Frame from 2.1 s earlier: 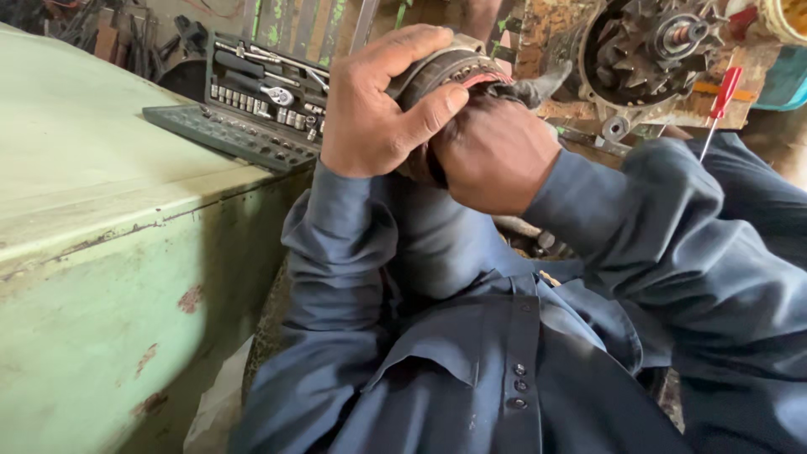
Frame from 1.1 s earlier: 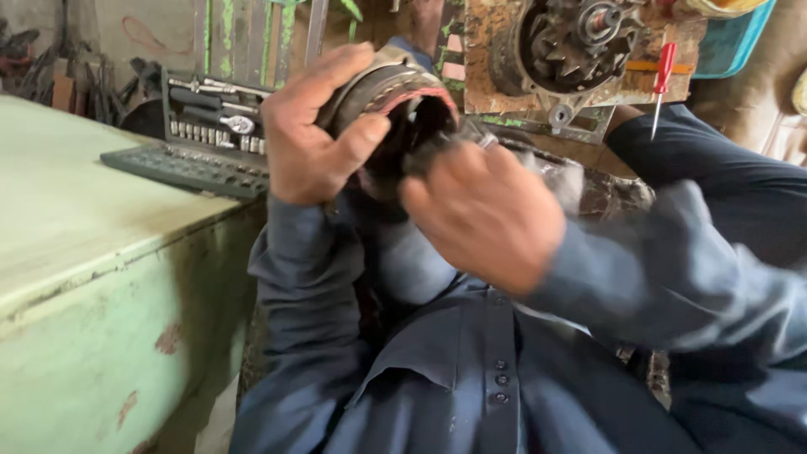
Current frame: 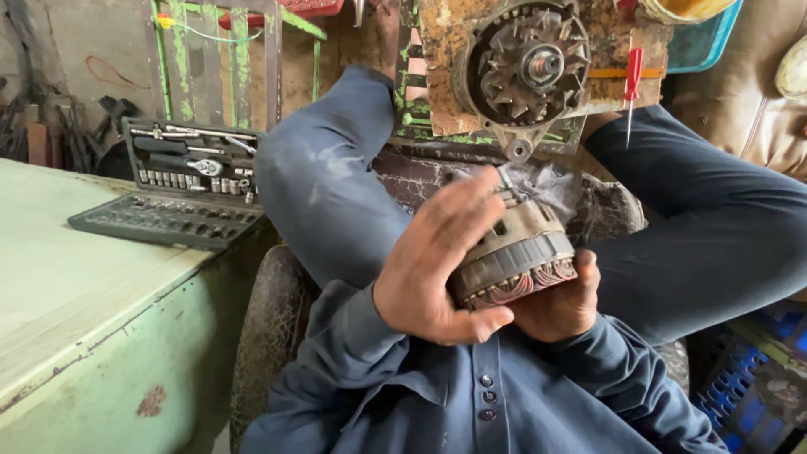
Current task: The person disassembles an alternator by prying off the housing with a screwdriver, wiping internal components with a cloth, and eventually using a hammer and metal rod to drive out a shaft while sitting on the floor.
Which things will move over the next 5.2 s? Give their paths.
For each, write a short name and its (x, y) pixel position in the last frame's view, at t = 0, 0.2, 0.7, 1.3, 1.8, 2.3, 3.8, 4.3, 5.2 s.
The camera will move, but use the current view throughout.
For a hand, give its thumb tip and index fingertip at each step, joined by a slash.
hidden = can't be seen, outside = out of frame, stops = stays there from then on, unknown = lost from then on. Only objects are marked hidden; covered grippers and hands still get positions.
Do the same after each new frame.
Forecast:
alternator rear housing with stator: (511, 246) (517, 240) (501, 265) (498, 324) (501, 268) (486, 252) (569, 83) (545, 58) (538, 54)
left hand: (510, 320)/(492, 198) (500, 311)/(459, 169) (427, 244)/(475, 189) (470, 258)/(500, 259) (467, 278)/(461, 224) (443, 214)/(499, 218) (441, 48)/(484, 11) (451, 20)/(489, 1) (441, 11)/(489, 2)
right hand: (595, 257)/(508, 220) (587, 281)/(531, 208) (482, 332)/(578, 254) (577, 240)/(489, 223) (573, 250)/(542, 221) (522, 308)/(532, 231) (728, 68)/(651, 21) (670, 38)/(613, 8) (654, 21)/(591, 1)

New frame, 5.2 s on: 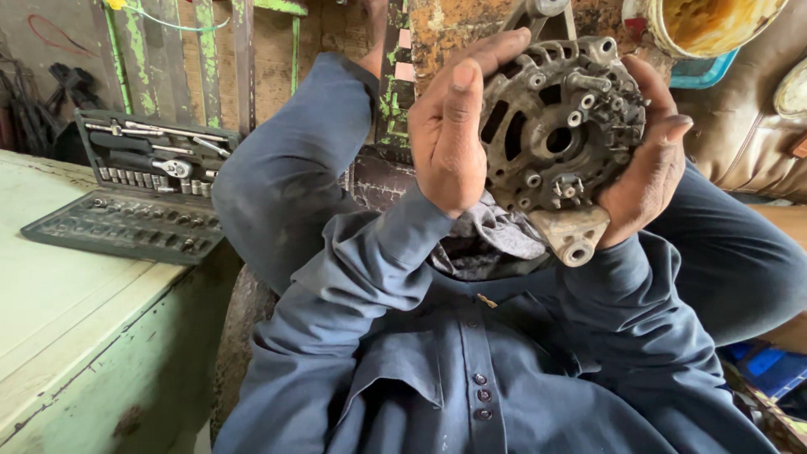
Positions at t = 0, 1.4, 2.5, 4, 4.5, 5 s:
alternator rear housing with stator: (561, 130) (619, 138) (574, 126) hidden hidden (580, 149)
left hand: (460, 73)/(513, 58) (395, 94)/(471, 55) (502, 133)/(482, 68) unknown
right hand: (694, 128)/(625, 69) (744, 137)/(686, 98) (686, 142)/(642, 87) unknown

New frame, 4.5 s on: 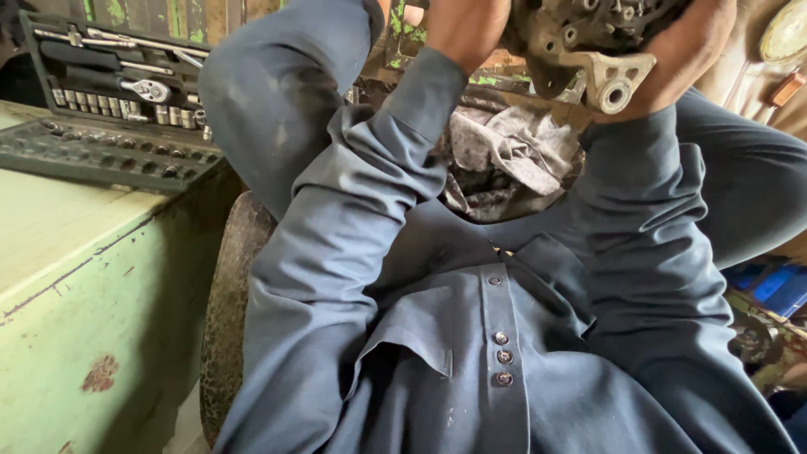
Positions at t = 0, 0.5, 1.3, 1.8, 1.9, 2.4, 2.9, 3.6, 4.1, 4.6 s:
alternator rear housing with stator: hidden (597, 26) (577, 7) (574, 15) (571, 9) outside (570, 5) (568, 30) (572, 25) (576, 19)

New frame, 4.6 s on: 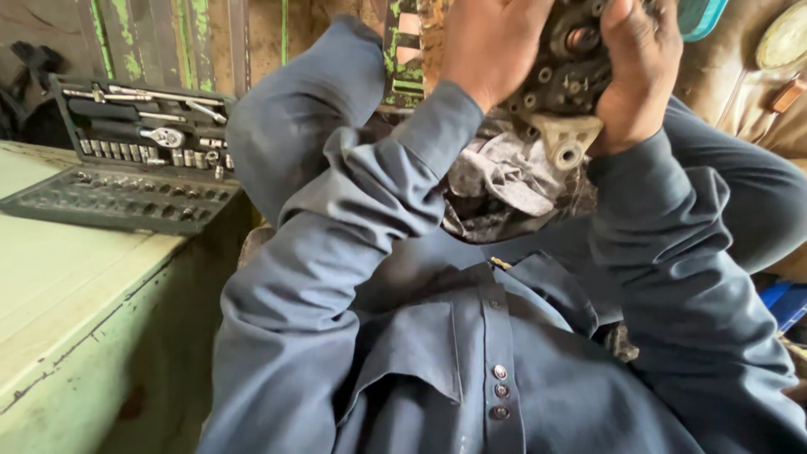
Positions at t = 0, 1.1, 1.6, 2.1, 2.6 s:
alternator rear housing with stator: (570, 63) (549, 56) (549, 50) (537, 52) (550, 44)
alternator front housing with rotor: hidden hidden hidden (456, 7) (457, 28)
left hand: outside/(520, 17) outside outside/(492, 4) (394, 19)/outside outside
right hand: (620, 15)/(617, 2) outside outside outside (716, 51)/outside

